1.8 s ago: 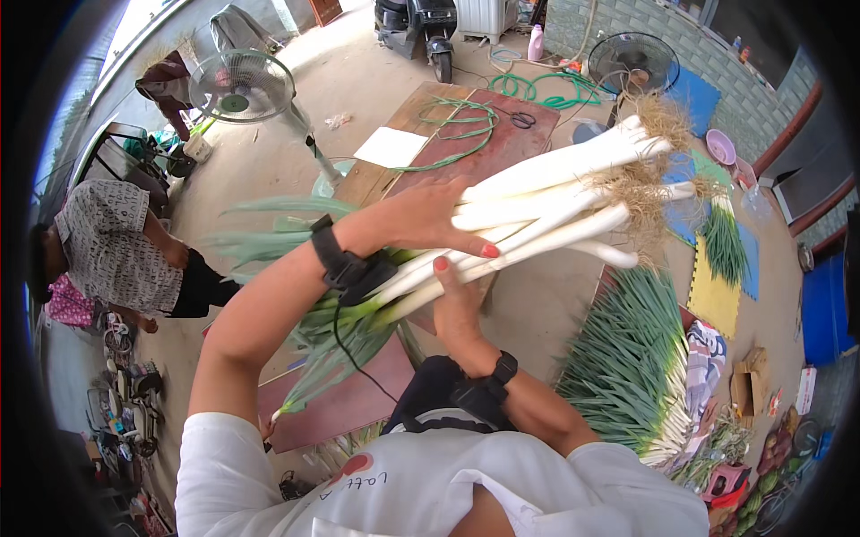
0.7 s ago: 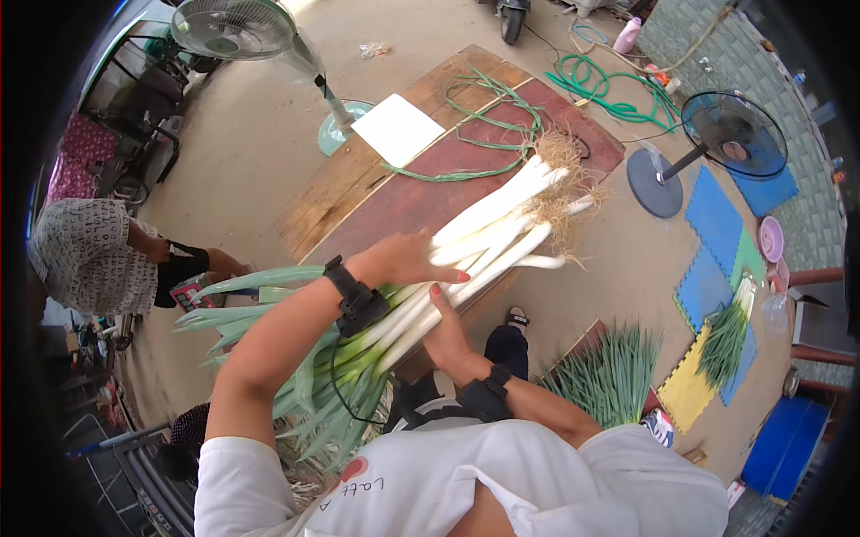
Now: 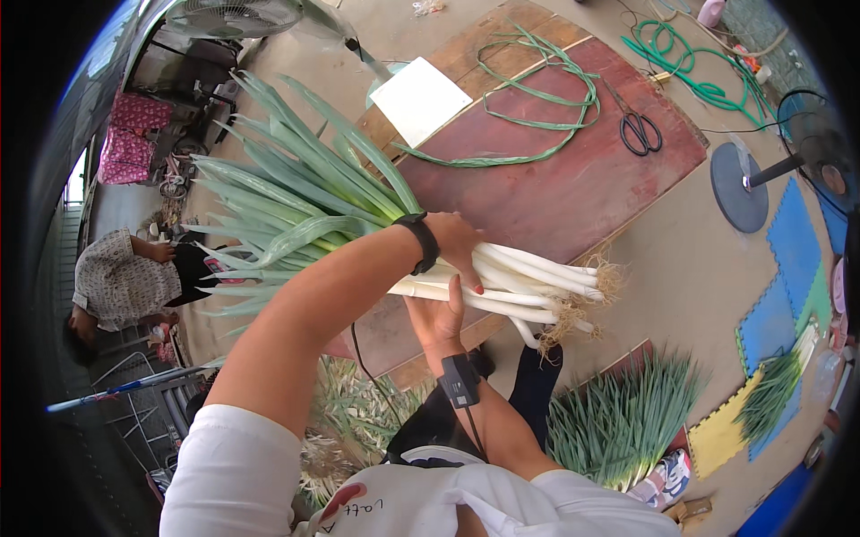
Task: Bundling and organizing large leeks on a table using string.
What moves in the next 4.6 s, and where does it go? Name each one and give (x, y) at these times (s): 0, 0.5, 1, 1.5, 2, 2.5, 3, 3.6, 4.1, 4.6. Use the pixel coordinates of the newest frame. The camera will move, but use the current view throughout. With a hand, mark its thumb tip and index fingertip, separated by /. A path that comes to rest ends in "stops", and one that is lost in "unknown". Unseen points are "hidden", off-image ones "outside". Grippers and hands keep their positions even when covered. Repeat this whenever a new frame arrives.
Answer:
black-handled scissors: (633, 122) (633, 122) (633, 122) (633, 122) (633, 122) (633, 122) (629, 120) (666, 101) (657, 68) (573, 49)
thin green plastic string: (544, 125) (544, 125) (544, 125) (544, 125) (544, 125) (544, 125) (530, 117) (529, 72) (550, 80) (571, 44)
left hand: (475, 292)/(475, 243) (437, 286)/(466, 229) (464, 306)/(444, 299) (525, 288)/(499, 268) (566, 229)/(533, 214) (576, 154)/(550, 123) (558, 117)/(550, 116) (531, 84)/(527, 81) (568, 91)/(564, 89) (571, 60)/(567, 61)
right hand: (460, 275)/(437, 246) (422, 290)/(419, 289) (681, 379)/(671, 371) (761, 302)/(751, 299) (697, 166)/(696, 167) (641, 162)/(649, 154) (640, 160)/(646, 144) (688, 133)/(690, 132) (670, 91)/(668, 95) (591, 61)/(592, 57)

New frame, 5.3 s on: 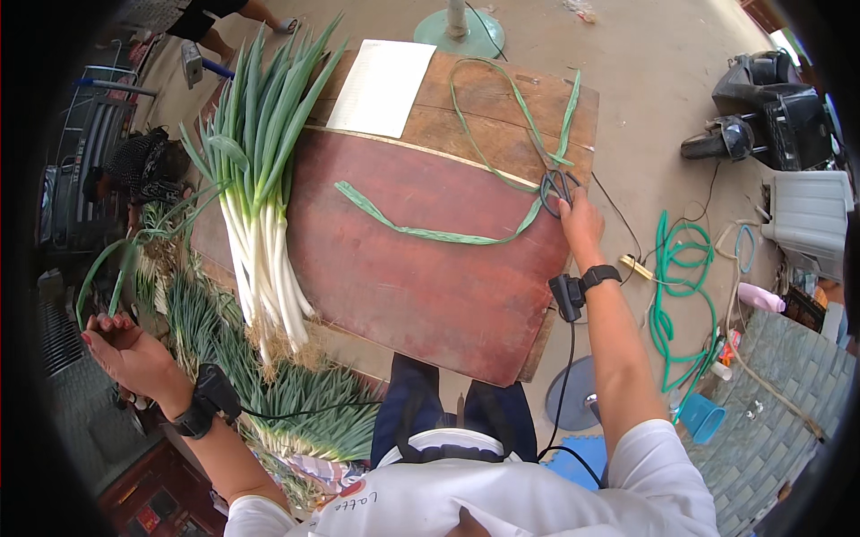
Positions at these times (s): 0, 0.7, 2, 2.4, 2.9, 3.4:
bunch of large leeks: (258, 199) (258, 199) (258, 199) (258, 199) (260, 196) (297, 182)
black-handled scissors: (554, 181) (551, 158) stops
long green plastic string: (477, 240) (455, 213) (416, 253) (399, 281) (326, 300) (326, 300)
thin green plastic string: (128, 248) (274, 354) hidden hidden hidden hidden
left hand: (90, 334)/(96, 318) (284, 385)/(290, 373) (341, 202)/(348, 205) (336, 245)/(319, 249) (240, 289)/(215, 277) (250, 219)/(261, 224)
right hand: (559, 203)/(571, 200) (495, 215)/(497, 210) (602, 314)/(596, 319) (571, 297)/(570, 282) (392, 303)/(394, 285) (298, 229)/(336, 216)

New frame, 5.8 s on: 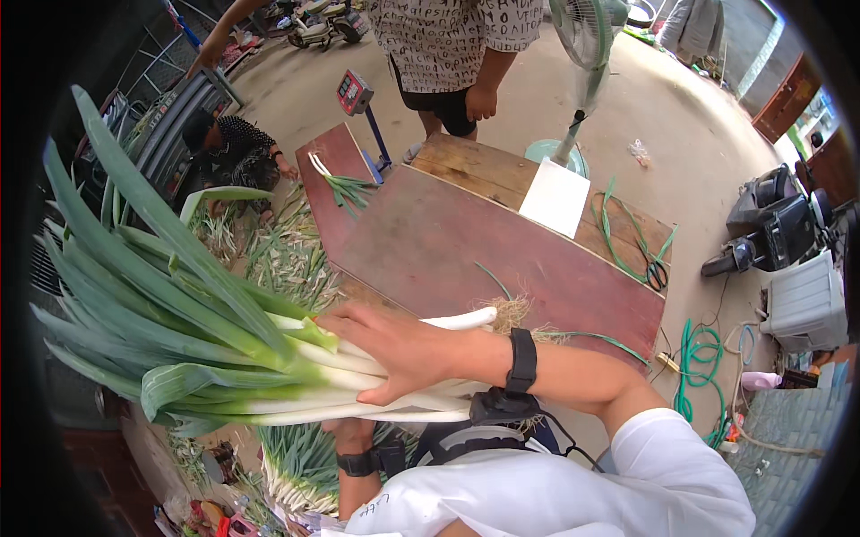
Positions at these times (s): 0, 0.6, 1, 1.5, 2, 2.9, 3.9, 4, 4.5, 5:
bunch of large leeks: (289, 356) (313, 412) (345, 317) (395, 264) (456, 244) (455, 223) (467, 248) stops
bundle of green plastic strings: hidden hidden hidden hidden hidden (132, 361) (132, 361) (132, 361) (132, 361) (155, 357)
left hand: (315, 418)/(330, 357) (374, 470)/(345, 393) (415, 405)/(401, 333) (423, 312)/(437, 290) (473, 279)/(469, 267) (215, 402)/(222, 403) (144, 370)/(150, 375) (144, 370)/(150, 375) (130, 354)/(145, 358) (147, 362)/(162, 361)
right hand: (366, 394)/(323, 316) (424, 452)/(347, 386) (450, 383)/(392, 309) (452, 304)/(445, 265) (490, 283)/(493, 267) (489, 297)/(485, 270) (272, 232)/(266, 224) (273, 233)/(267, 224) (262, 241)/(266, 235) (230, 232)/(238, 227)

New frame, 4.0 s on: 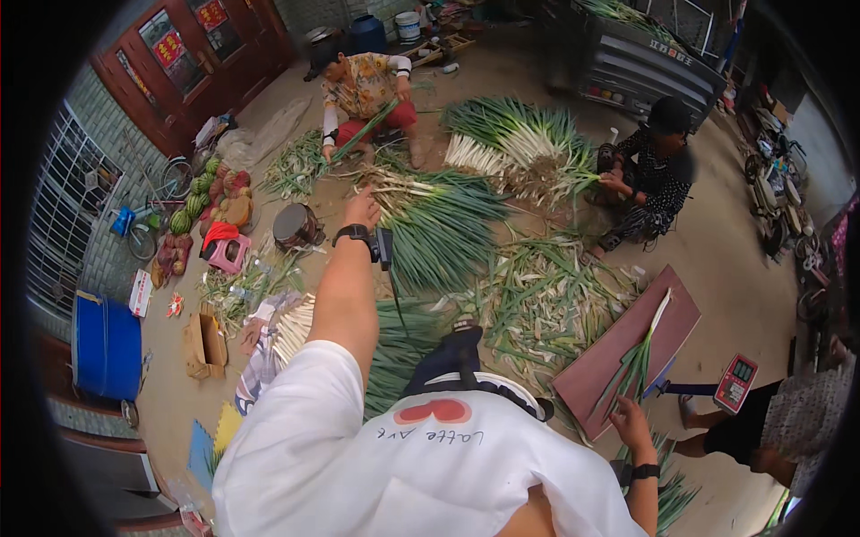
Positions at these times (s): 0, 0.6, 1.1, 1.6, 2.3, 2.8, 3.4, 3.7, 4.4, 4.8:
bundle of green plastic strings: (368, 128) (368, 128) (391, 151) (407, 173) (428, 144) (583, 272) (474, 512) (392, 509) (353, 526) outside
left hand: (365, 187)/(363, 190) (379, 125)/(384, 146) (380, 139)/(390, 157) (410, 169)/(407, 170) (440, 159)/(436, 153) (588, 285)/(573, 284) (462, 528)/(460, 516) outside/(400, 534) (494, 536)/(487, 528) (461, 530)/(459, 523)
right hand: (609, 418)/(618, 398) (596, 378)/(602, 368) (604, 316)/(608, 316) (556, 364)/(565, 366) (456, 455)/(464, 460) (432, 466)/(435, 471) (454, 481)/(448, 506) (378, 516)/(389, 511) outside outside

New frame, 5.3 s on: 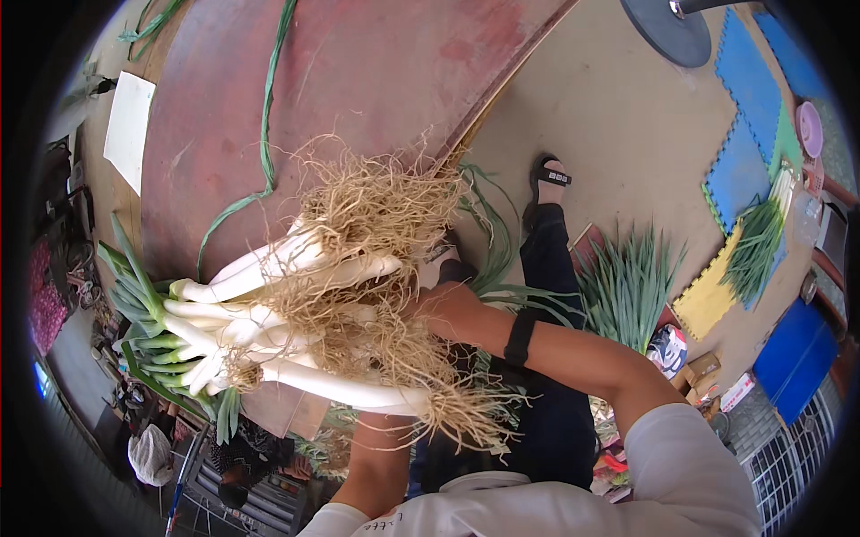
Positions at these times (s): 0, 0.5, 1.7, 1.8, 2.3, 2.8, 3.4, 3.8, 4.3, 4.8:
wide green plastic string: (159, 24) (159, 24) (159, 24) (159, 24) (159, 24) (159, 24) outside (183, 15) (128, 42) (240, 373)
bundle of green plastic strings: (490, 242) (409, 296) (446, 257) stops
left hand: (418, 291)/(410, 275) (379, 281)/(364, 274) (451, 401)/(444, 387) (459, 407)/(451, 392) (470, 413)/(458, 387) (369, 212)/(326, 194) (288, 379)/(236, 331) (164, 183)/(180, 175) (156, 167)/(205, 158) outside
right hand: (426, 314)/(411, 301) (432, 306)/(421, 292) (646, 341)/(639, 327) (674, 342)/(663, 330) (778, 222)/(768, 205) outside outside (220, 3)/(219, 5) (205, 54)/(177, 84) (288, 36)/(272, 57)

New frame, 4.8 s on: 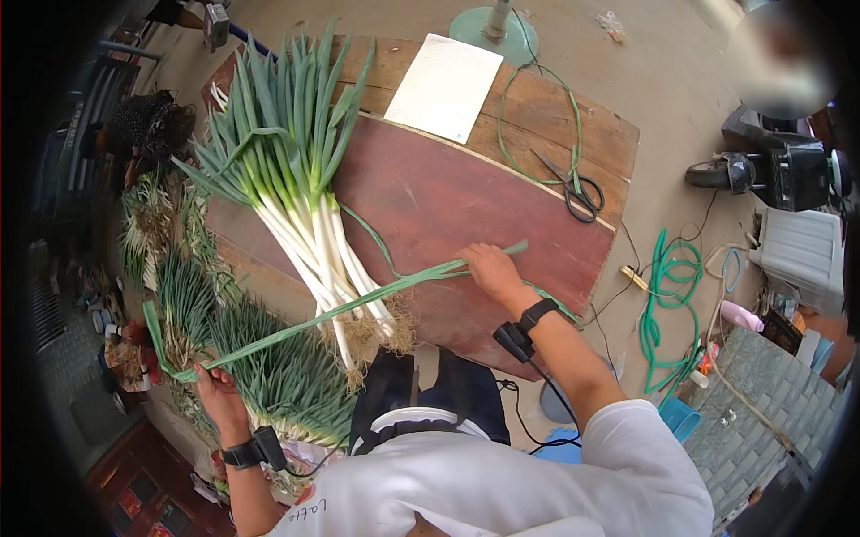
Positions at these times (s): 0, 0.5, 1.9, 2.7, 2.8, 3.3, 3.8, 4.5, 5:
long green plastic string: (450, 275) (450, 275) (450, 275) (450, 275) (450, 275) (450, 275) (469, 245) (497, 241) (497, 241)
wide green plastic string: (336, 311) (250, 392) hidden hidden hidden hidden hidden hidden hidden
left hand: (201, 366)/(212, 368) (264, 395)/(263, 388) (346, 247)/(342, 240) (305, 321)/(312, 316) (306, 302)/(301, 289) (324, 282)/(284, 264) (397, 257)/(405, 232) (322, 441)/(323, 438) (305, 447)/(306, 446)
right hand: (463, 268)/(454, 258) (369, 354)/(371, 345) (343, 375)/(354, 355) (409, 315)/(412, 315) (410, 306)/(415, 301) (380, 314)/(380, 293) (516, 250)/(514, 246) (463, 451)/(459, 441) (438, 484)/(433, 476)

